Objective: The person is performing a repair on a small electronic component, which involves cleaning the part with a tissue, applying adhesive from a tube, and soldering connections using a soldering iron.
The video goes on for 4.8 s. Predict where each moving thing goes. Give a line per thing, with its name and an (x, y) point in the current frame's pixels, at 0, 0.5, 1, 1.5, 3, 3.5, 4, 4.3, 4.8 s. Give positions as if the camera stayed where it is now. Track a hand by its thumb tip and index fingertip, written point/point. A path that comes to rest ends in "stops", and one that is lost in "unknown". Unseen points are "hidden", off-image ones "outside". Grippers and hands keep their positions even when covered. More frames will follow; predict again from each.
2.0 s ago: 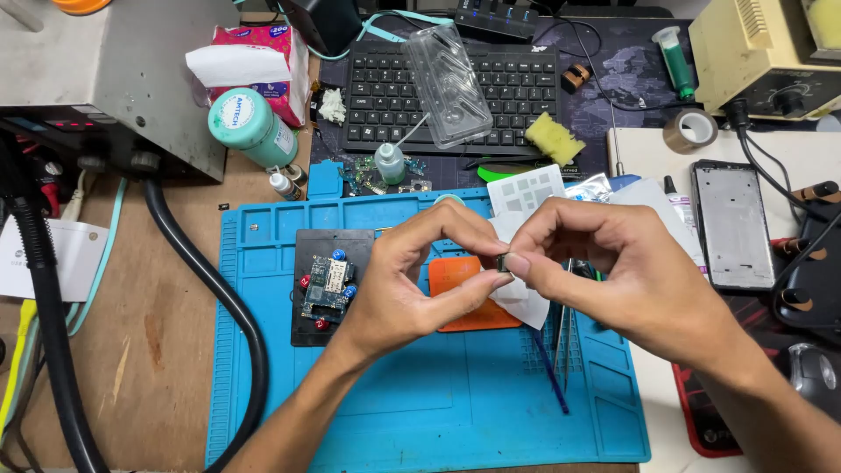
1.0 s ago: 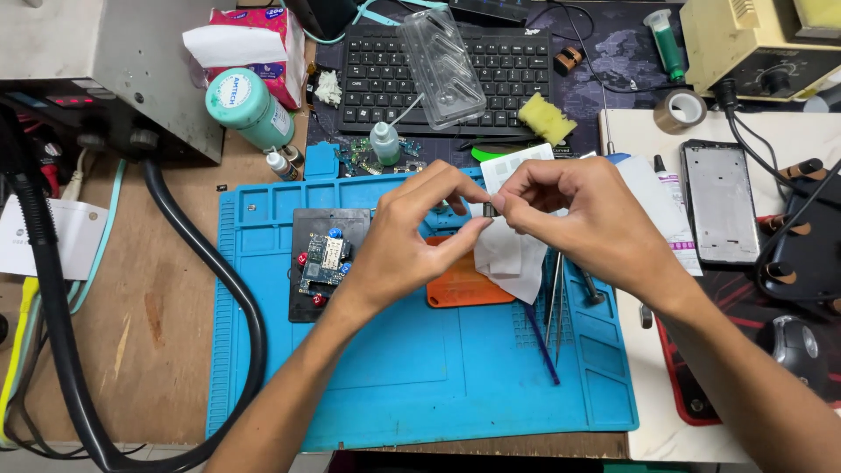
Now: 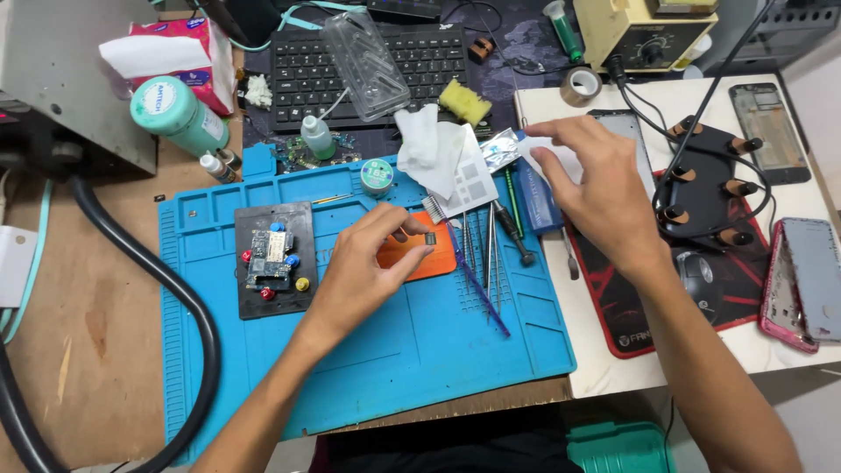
small black IC chip: (430, 239) (426, 236) (407, 245) hidden hidden hidden hidden hidden hidden
purple toothbrush: (476, 282) (476, 282) (476, 282) (472, 288) (451, 261) (429, 339) (422, 299) (459, 240) (431, 294)
left hand: (425, 252)/(428, 234) (422, 245)/(425, 229) (398, 252)/(407, 242) (406, 251)/(406, 250) (370, 213)/(369, 196) (373, 210)/(369, 201) (369, 207)/(360, 199) (368, 212)/(365, 194) (361, 205)/(359, 191)
right hand: (532, 151)/(521, 132) (556, 160)/(575, 112) (498, 191)/(490, 159) (462, 255)/(462, 237) (491, 278)/(452, 266) (465, 343)/(420, 329) (477, 313)/(420, 289) (500, 264)/(456, 237) (464, 306)/(423, 295)

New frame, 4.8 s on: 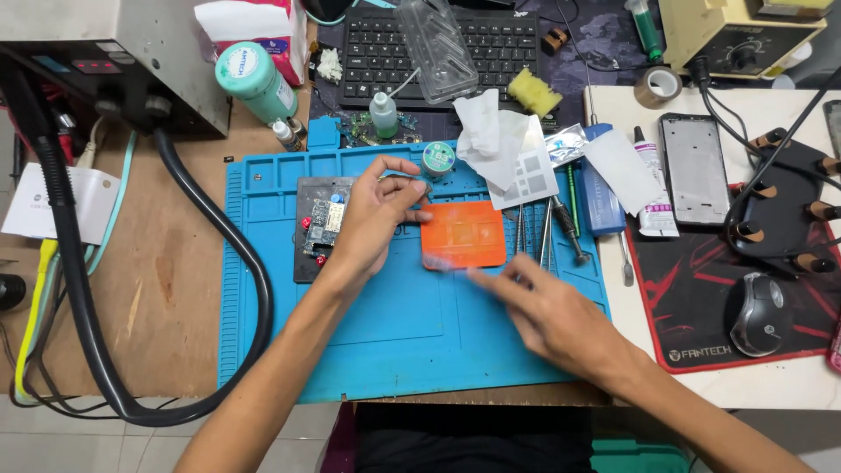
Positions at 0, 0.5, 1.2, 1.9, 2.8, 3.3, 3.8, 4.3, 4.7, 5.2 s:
purple toothbrush: (489, 281) (534, 236) stops
left hand: (420, 186)/(419, 172) (459, 226)/(464, 215) (451, 110)/(472, 109) (599, 307)/(620, 221) (427, 259)/(465, 215) (444, 201)/(467, 189) (440, 198)/(459, 195) (446, 205)/(463, 204) (449, 209)/(469, 208) (442, 217)/(466, 219)
right hand: (512, 300)/(471, 282) (542, 248)/(535, 231) (456, 314)/(389, 336) (783, 258)/(728, 168) (543, 263)/(545, 259) (477, 244)/(478, 238) (482, 244)/(478, 242) (481, 241)/(475, 236) (488, 229)/(483, 222) (492, 240)/(489, 233)

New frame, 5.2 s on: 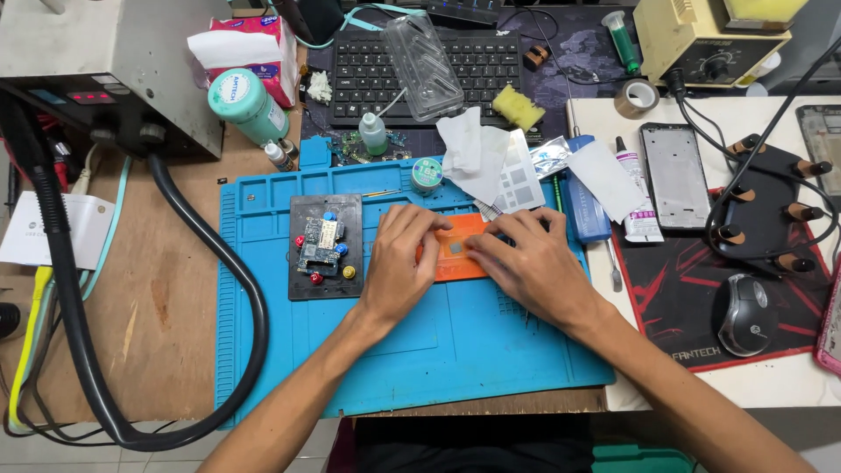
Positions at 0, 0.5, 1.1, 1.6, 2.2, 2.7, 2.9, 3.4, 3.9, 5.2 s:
small black IC chip: (456, 247) (457, 249) (454, 248) (454, 248) (454, 248) (454, 248) (454, 248) (454, 248) (457, 247) (462, 211)
small brown dropper bottle with white tip: (279, 158) (279, 158) (279, 158) (279, 158) (279, 158) (285, 156) (327, 168) (453, 204) (536, 196) (525, 218)
left hand: (427, 231)/(451, 231) (428, 230)/(450, 229) (423, 226)/(449, 227) (422, 226)/(447, 225) (288, 171)/(293, 160) (287, 152)/(280, 145) (295, 148)/(298, 151) (449, 191)/(453, 188) (451, 252)/(448, 246) (460, 216)/(463, 201)
right hand: (477, 251)/(473, 244) (468, 245)/(469, 240) (477, 228)/(481, 226) (478, 212)/(474, 207) (372, 184)/(363, 181) (341, 188)/(331, 184) (378, 181)/(369, 175) (445, 221)/(440, 189) (519, 213)/(548, 169) (518, 229)/(525, 193)

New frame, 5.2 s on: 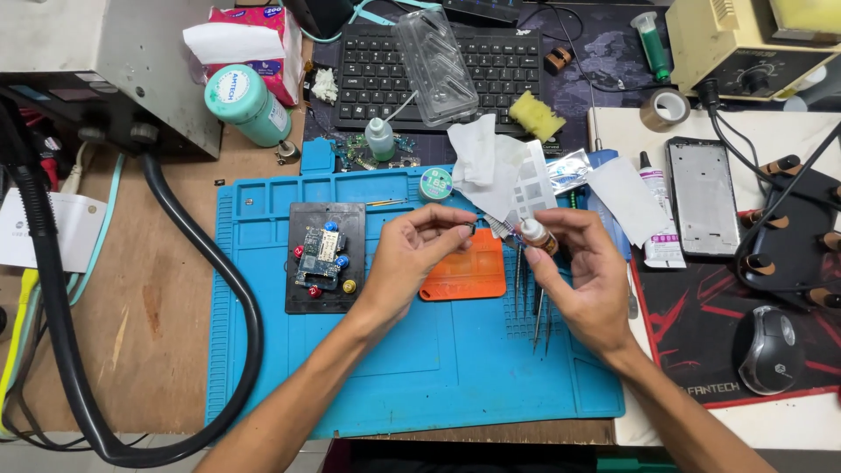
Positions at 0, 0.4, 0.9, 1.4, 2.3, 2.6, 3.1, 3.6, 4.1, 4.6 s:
small black IC chip: (472, 227) (507, 271) (676, 212) hidden hidden hidden hidden hidden (498, 253) (485, 248)
small brown dropper bottle with white tip: (539, 236) (525, 246) (688, 194) (762, 91) (766, 67) (772, 67) (758, 126) (633, 212) (511, 238) (543, 240)
left hand: (469, 232)/(473, 215) (507, 273)/(511, 261) (658, 211)/(652, 206) (743, 98)/(740, 93) (750, 77)/(746, 71) (751, 79)/(753, 69) (735, 139)/(729, 130) (602, 226)/(600, 217) (485, 255)/(485, 246) (481, 251)/(483, 243)
right hand: (531, 250)/(540, 211) (514, 265)/(521, 240) outside (840, 37)/(820, 32) (836, 19)/(797, 16) outside/(833, 2) outside (649, 220)/(651, 186) (512, 260)/(507, 239) (527, 256)/(534, 241)

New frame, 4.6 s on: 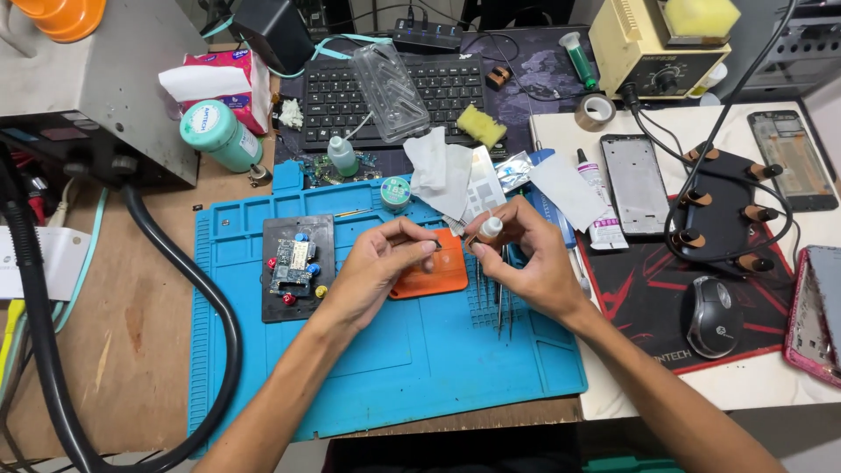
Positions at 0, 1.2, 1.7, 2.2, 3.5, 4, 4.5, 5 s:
small black IC chip: (436, 244) (427, 233) (429, 236) (428, 237) (431, 238) (430, 238) (430, 238) (423, 232)
left hand: (434, 248)/(436, 241) (420, 236)/(427, 223) (423, 238)/(432, 225) (422, 239)/(430, 225) (424, 240)/(434, 227) (423, 240)/(433, 227) (423, 240)/(433, 227) (416, 233)/(423, 221)
right hand: (474, 247)/(480, 234) (484, 250)/(483, 232) (481, 254)/(484, 236) (481, 254)/(483, 237) (477, 256)/(483, 241) (476, 255)/(480, 238) (476, 254)/(480, 239) (479, 240)/(486, 214)

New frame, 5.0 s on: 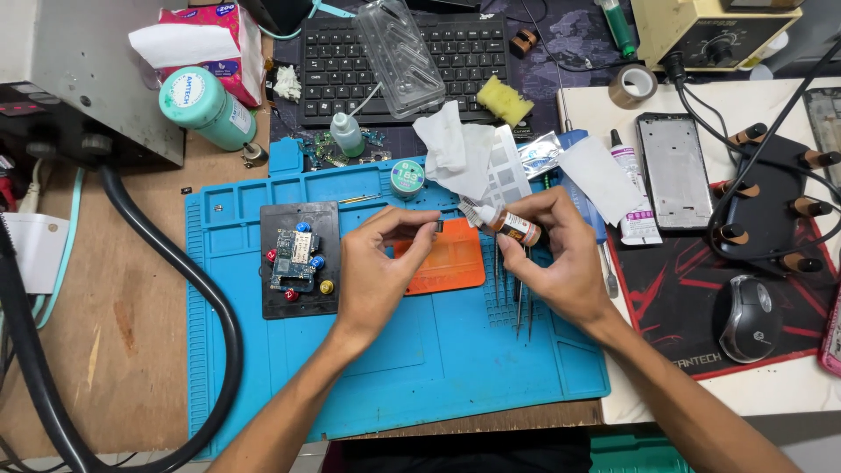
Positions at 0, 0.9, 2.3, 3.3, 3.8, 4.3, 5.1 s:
small black IC chip: (439, 226) (434, 229) (695, 34) (691, 1) stops
small brown dropper bottle with white tip: (510, 225) (438, 194) stops
left hand: (431, 227)/(439, 214) (424, 230)/(426, 210) (687, 27)/(687, 9) (677, 5)/outside (679, 1)/outside stops
right hand: (501, 236)/(509, 207) (437, 206)/(425, 165) outside outside outside outside outside

